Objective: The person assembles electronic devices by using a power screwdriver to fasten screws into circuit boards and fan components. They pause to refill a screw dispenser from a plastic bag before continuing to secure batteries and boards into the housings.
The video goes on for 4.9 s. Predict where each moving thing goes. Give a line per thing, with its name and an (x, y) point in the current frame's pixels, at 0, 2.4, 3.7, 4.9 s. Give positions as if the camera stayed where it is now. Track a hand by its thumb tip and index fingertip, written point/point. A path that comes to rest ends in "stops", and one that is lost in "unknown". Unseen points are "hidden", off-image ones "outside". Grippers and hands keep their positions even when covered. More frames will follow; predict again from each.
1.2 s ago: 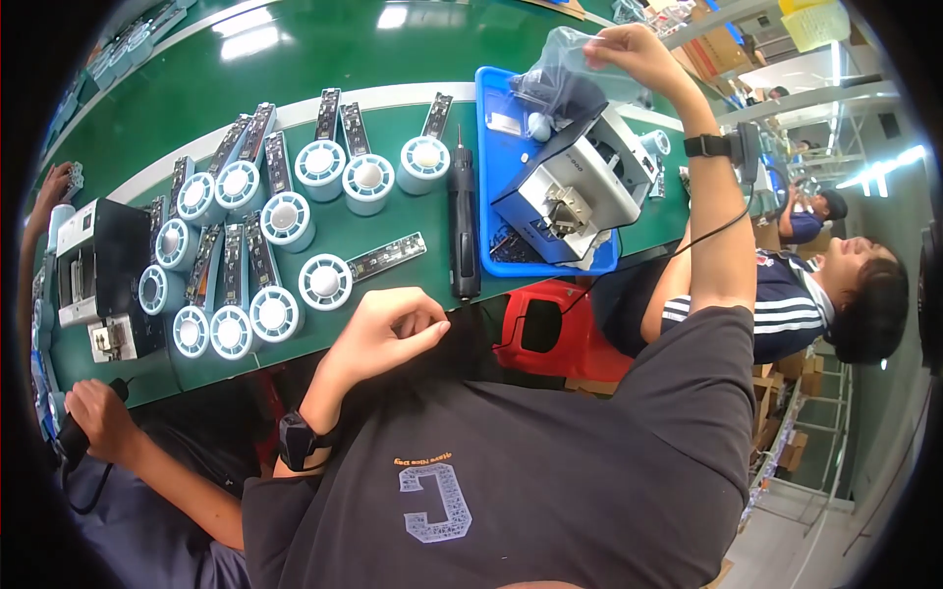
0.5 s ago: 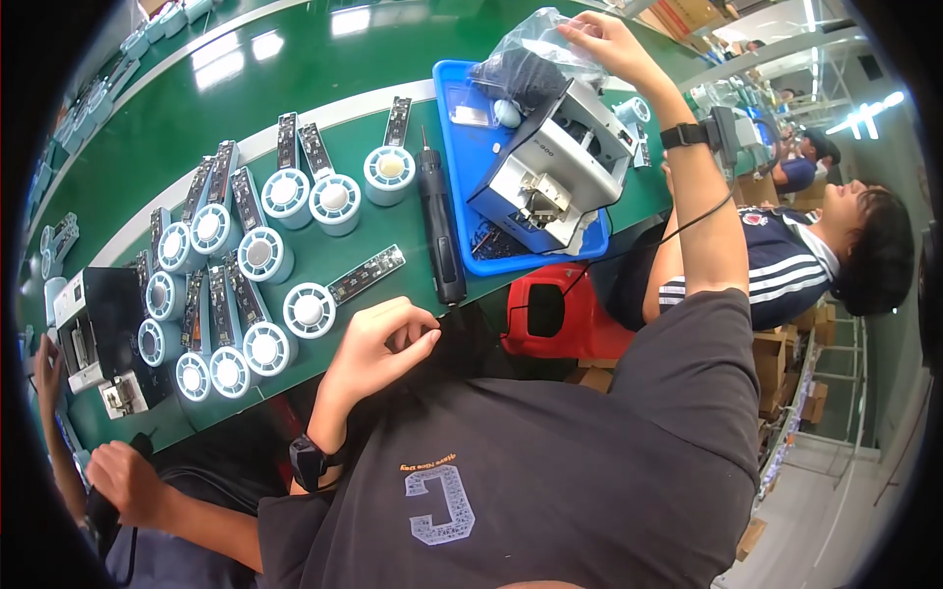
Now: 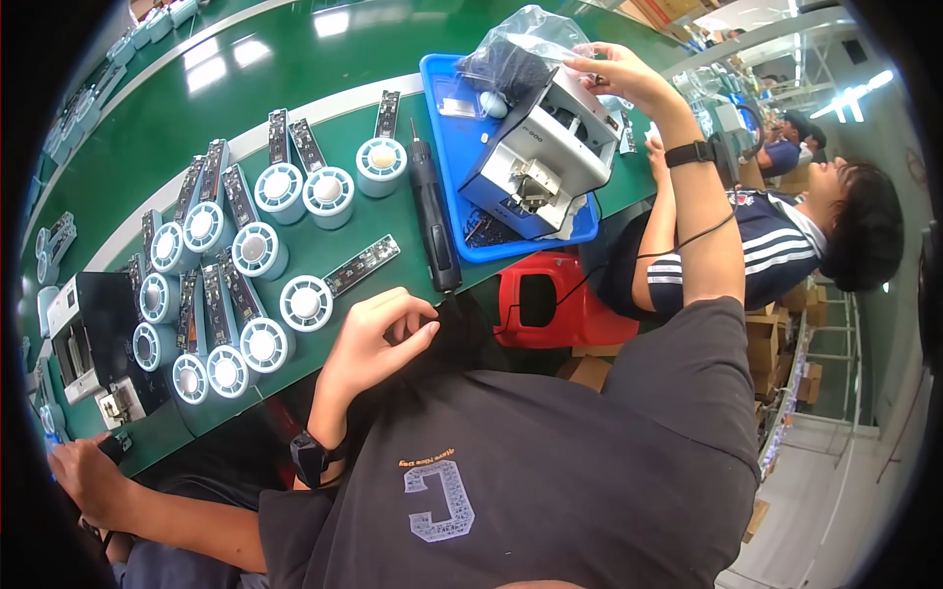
clear plastic bag of screws: (519, 53) (519, 53) (519, 53) outside
left hand: (430, 328)/(430, 317) (428, 322)/(426, 314) (426, 322)/(426, 315) (417, 356)/(431, 344)
right hand: (566, 61)/(570, 57) (617, 82)/(615, 65) (583, 61)/(602, 37) outside

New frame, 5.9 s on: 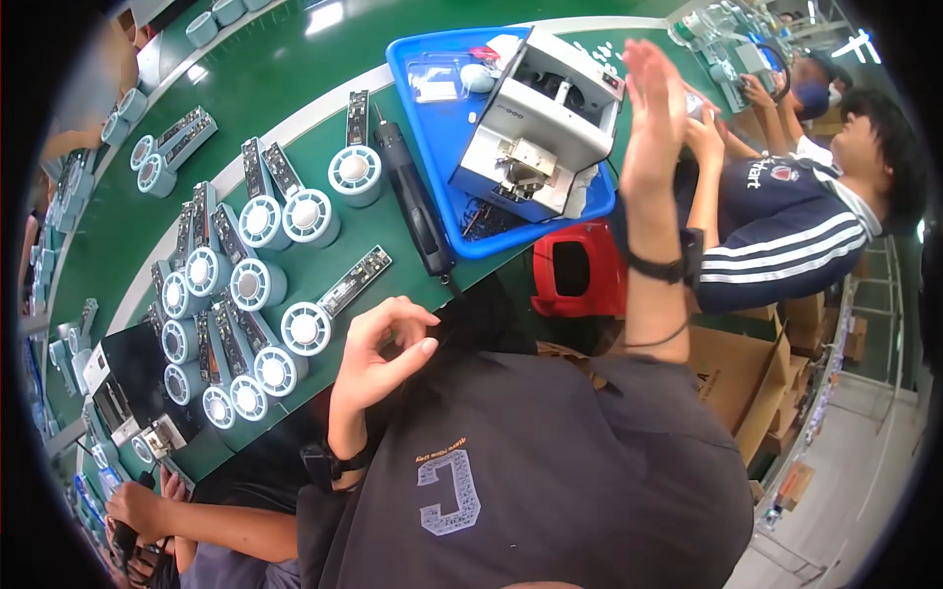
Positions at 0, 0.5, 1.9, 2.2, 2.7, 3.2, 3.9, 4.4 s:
silver and black screw dispenser: (539, 127) (537, 121) (514, 118) (522, 119) (525, 123) (515, 139) (495, 144) (495, 144)
left hand: (433, 339)/(436, 315) (524, 170)/(453, 94) (497, 144)/(416, 131) (491, 150)/(414, 143) (502, 159)/(423, 132) (520, 149)/(442, 108) (406, 307)/(399, 276) (363, 300)/(358, 272)
right hand: (639, 65)/(635, 41) (537, 167)/(625, 83) (498, 145)/(602, 59) (519, 151)/(604, 68) (518, 237)/(571, 124) (525, 95)/(551, 33) (555, 205)/(595, 164) (414, 253)/(403, 208)

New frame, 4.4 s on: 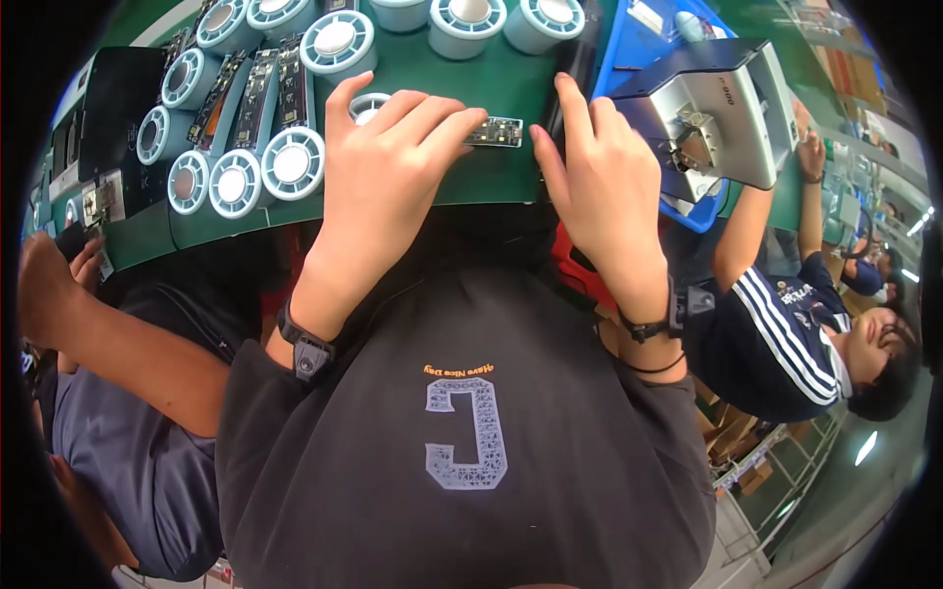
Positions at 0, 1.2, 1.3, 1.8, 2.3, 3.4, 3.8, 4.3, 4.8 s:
black power screwdriver: (572, 81) (593, 135) (601, 148) (678, 244) (690, 238) (796, 241) (816, 207) (762, 280) (725, 256)
light blue handheld fan with exposed circuit board: (401, 121) (403, 130) (403, 130) (403, 130) (403, 130) (466, 140) (462, 141) (453, 144) (451, 155)
left hand: (454, 144)/(475, 111) (571, 214)/(585, 225) (578, 224)/(600, 247) (679, 274)/(711, 303) (442, 162)/(452, 103) (476, 161)/(500, 125) (481, 165)/(504, 132) (473, 163)/(492, 125) (473, 156)/(447, 96)
right hand: (540, 135)/(565, 86) (562, 283)/(579, 280) (541, 288)/(542, 285) (573, 244)/(616, 188) (646, 216)/(678, 184) (831, 229)/(830, 184) (824, 193)/(833, 145) (834, 312)/(848, 246) (823, 292)/(839, 181)

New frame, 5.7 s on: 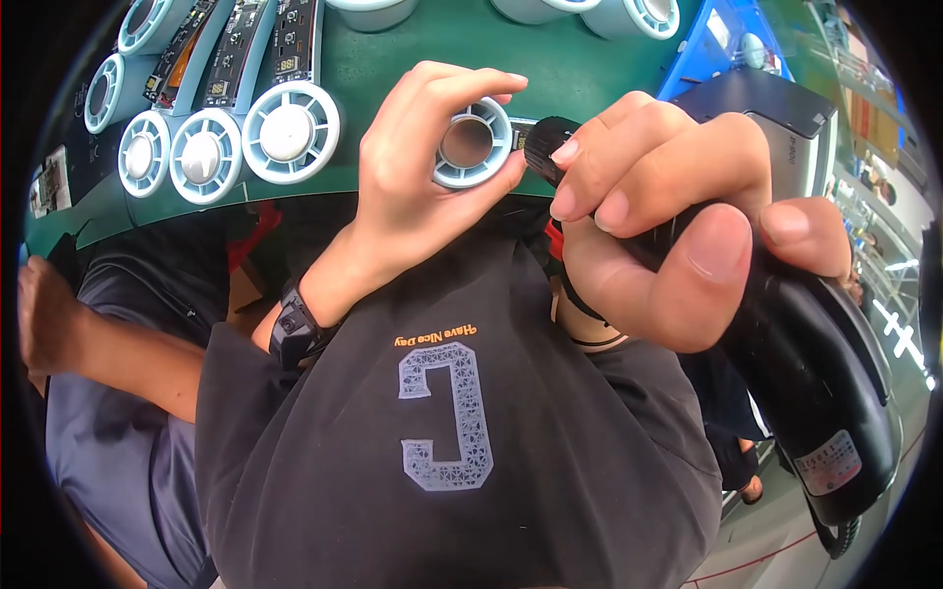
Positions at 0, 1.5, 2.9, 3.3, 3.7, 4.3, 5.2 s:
black power screwdriver: (744, 302) (803, 325) (714, 309) (714, 312) (730, 329) (771, 374) (822, 315)
light blue handheld fan with exposed circuit board: (501, 140) (517, 127) (526, 131) (528, 130) (529, 131) (528, 104) (476, 49)
light blue handheld fan with exposed circuit board: (637, 15) (637, 15) (637, 15) (637, 15) (637, 15) (637, 15) (696, 40)
left hand: (512, 147)/(522, 84) (527, 138)/(534, 73) (534, 143)/(554, 87) (544, 149)/(556, 91) (534, 150)/(555, 93) (504, 119)/(547, 78) (657, 68)/(733, 59)
right hand: (782, 255)/(818, 176) (845, 333)/(873, 311) (746, 302)/(827, 266) (729, 304)/(818, 269) (715, 271)/(792, 259) (737, 298)/(850, 288) (842, 286)/(860, 274)

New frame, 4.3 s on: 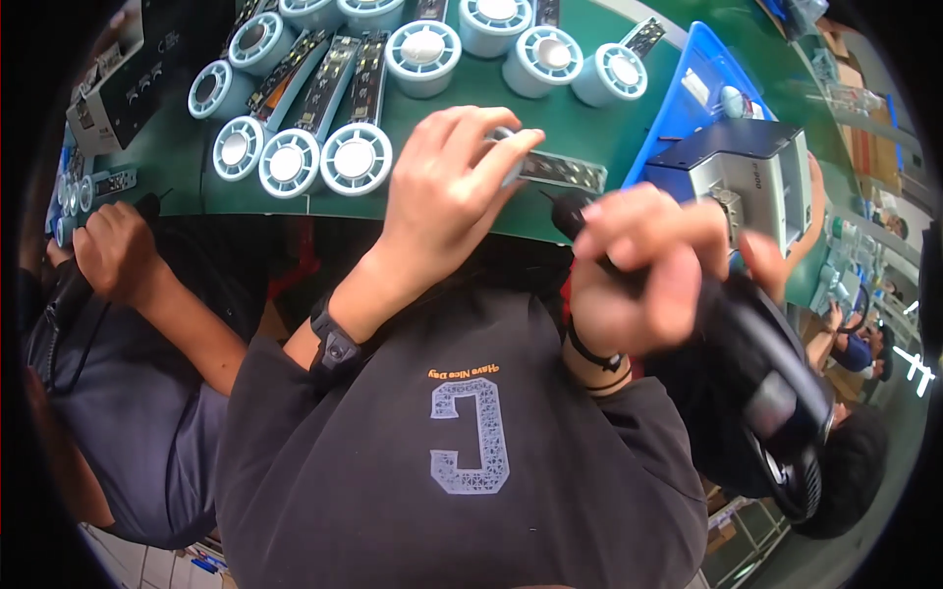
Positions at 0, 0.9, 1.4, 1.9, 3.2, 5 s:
black power screwdriver: (707, 317) (803, 319) (782, 312) (739, 295) (775, 344) (710, 298)
light blue handheld fan with exposed circuit board: (519, 159) (482, 119) stops
light blue handheld fan with exposed circuit board: (623, 62) (641, 92) (504, 199) (499, 202) (506, 205) hidden
left hand: (505, 174)/(533, 139) (620, 124)/(676, 103) (502, 223)/(536, 203) (531, 222)/(539, 204) (525, 225)/(545, 204) unknown
right hand: (657, 255)/(760, 220) (818, 285)/(837, 269) (813, 301)/(832, 270) (749, 275)/(783, 231) (815, 331)/(814, 306) (697, 269)/(738, 247)

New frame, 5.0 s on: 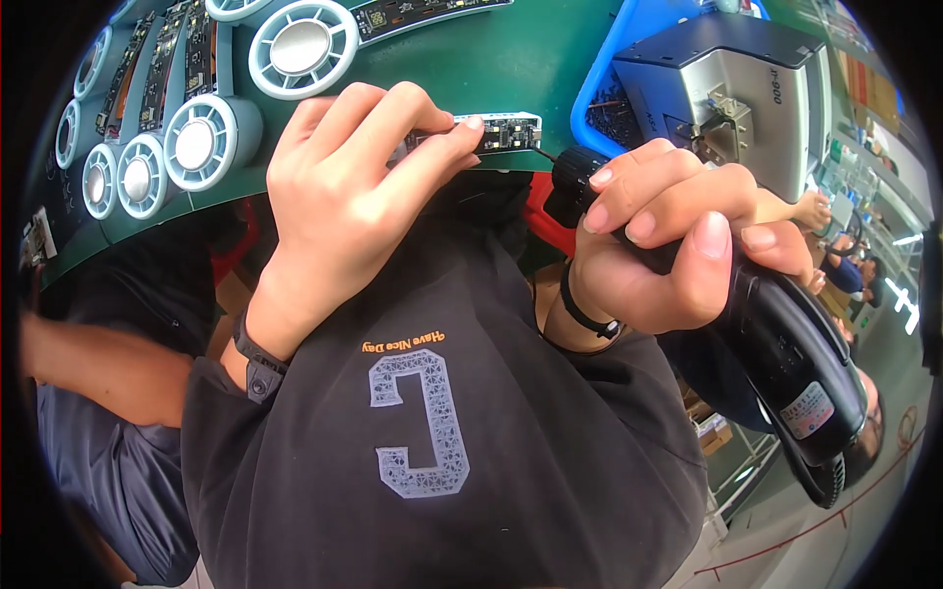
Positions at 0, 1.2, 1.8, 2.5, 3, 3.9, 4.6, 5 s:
black power screwdriver: (729, 287) (784, 296) (684, 283) (726, 304) (835, 277) (657, 358) (639, 396) (739, 380)
light blue handheld fan with exposed circuit board: hidden (437, 141) (436, 145) (426, 145) (424, 140) (443, 144) (439, 146) (350, 110)
right hand: (709, 233)/(782, 213) (857, 296)/(888, 262) (693, 215)/(803, 129) (715, 229)/(730, 186) (859, 252)/(880, 247) (645, 307)/(784, 274) (561, 281)/(688, 288) (710, 304)/(815, 292)

